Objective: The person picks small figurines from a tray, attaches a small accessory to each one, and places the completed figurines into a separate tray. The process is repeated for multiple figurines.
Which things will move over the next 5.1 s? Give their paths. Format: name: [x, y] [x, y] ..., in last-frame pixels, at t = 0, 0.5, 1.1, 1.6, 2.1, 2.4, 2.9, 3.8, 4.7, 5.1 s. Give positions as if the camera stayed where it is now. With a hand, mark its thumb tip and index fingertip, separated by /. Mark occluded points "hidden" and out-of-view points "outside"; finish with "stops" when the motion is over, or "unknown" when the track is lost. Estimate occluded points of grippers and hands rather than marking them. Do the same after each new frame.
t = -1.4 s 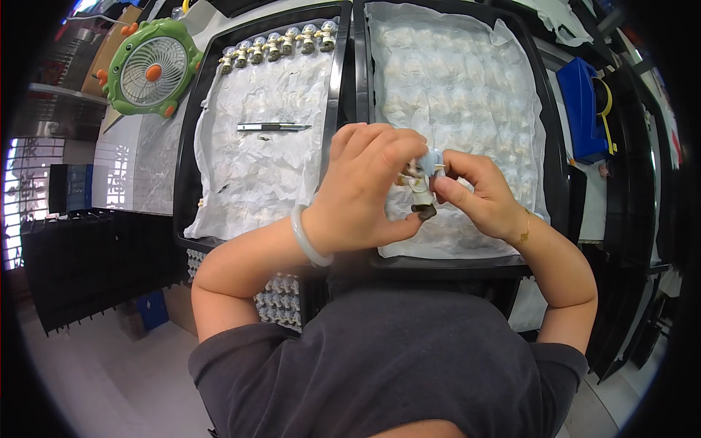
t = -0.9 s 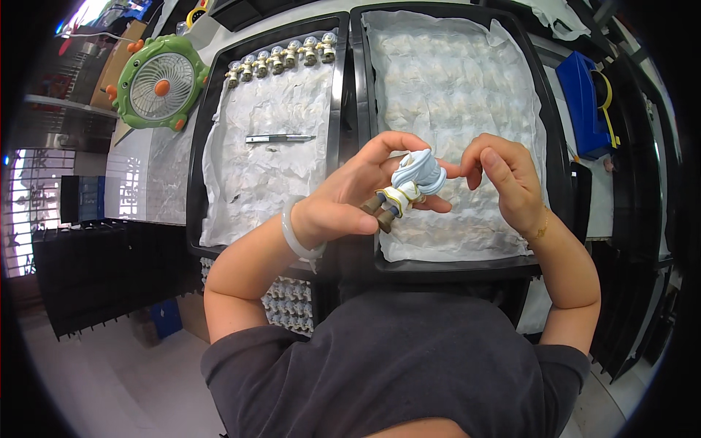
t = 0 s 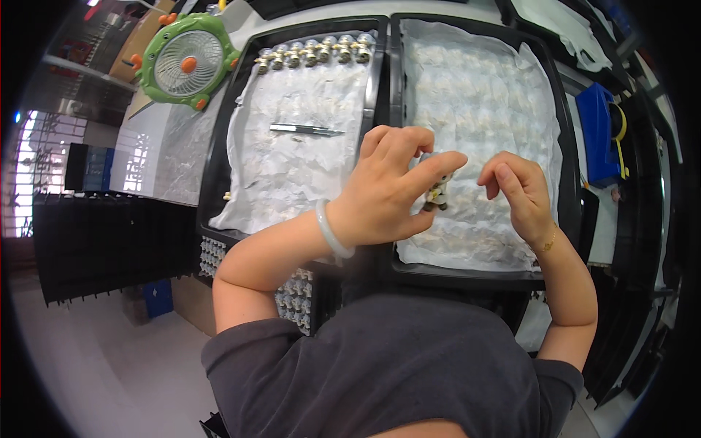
figurine with pale blue hair and white outfit: [436, 186] [260, 78] [259, 83] stops
figurine with pale blue hair and white outfit: hidden hidden [558, 257] [541, 220] [509, 168] [472, 164] [444, 169] hidden [272, 83] [272, 83]
silver and black utility knife: [306, 130] [306, 130] [306, 130] [306, 130] [306, 130] [306, 130] [306, 130] [306, 130] [306, 130] [320, 128]
left hand: [424, 203]/[458, 157] [261, 93]/[265, 64] [250, 94]/[258, 59] [542, 254]/[554, 244] [449, 147]/[465, 128] [409, 180]/[425, 122] [425, 230]/[420, 120] [280, 85]/[280, 56] [310, 153]/[317, 139] [318, 136]/[323, 123]
right hand: [497, 166]/[485, 185] [495, 148]/[485, 171] [570, 120]/[543, 134] [542, 131]/[527, 137] [546, 147]/[526, 157] [517, 157]/[502, 167] [528, 152]/[511, 165] [513, 146]/[500, 157] [507, 147]/[498, 160] [469, 175]/[470, 160]

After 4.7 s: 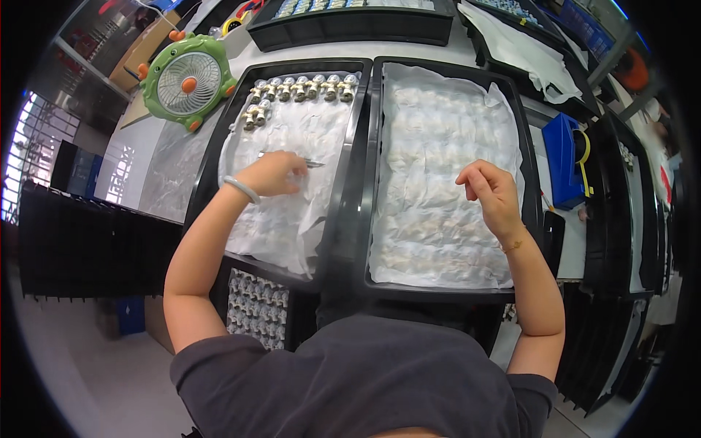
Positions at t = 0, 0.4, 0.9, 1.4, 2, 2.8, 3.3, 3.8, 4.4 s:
white tissue paper sheet: [447, 175] [447, 175] [447, 175] [448, 178] [466, 187] [450, 186] [456, 185] [493, 188] [504, 245]
left hand: [291, 184]/[298, 171] [299, 168]/[303, 157] [302, 168]/[308, 154] [297, 166]/[303, 152] [334, 173]/[347, 153] [382, 196]/[395, 168] [380, 195]/[395, 168] [396, 200]/[405, 147] [369, 214]/[377, 137]
right hand: [465, 173]/[457, 185] [435, 203]/[435, 189] [480, 182]/[479, 180] [489, 184]/[487, 181] [498, 164]/[497, 148] [506, 159]/[511, 134] [502, 174]/[497, 163] [543, 237]/[580, 180] [537, 293]/[573, 279]

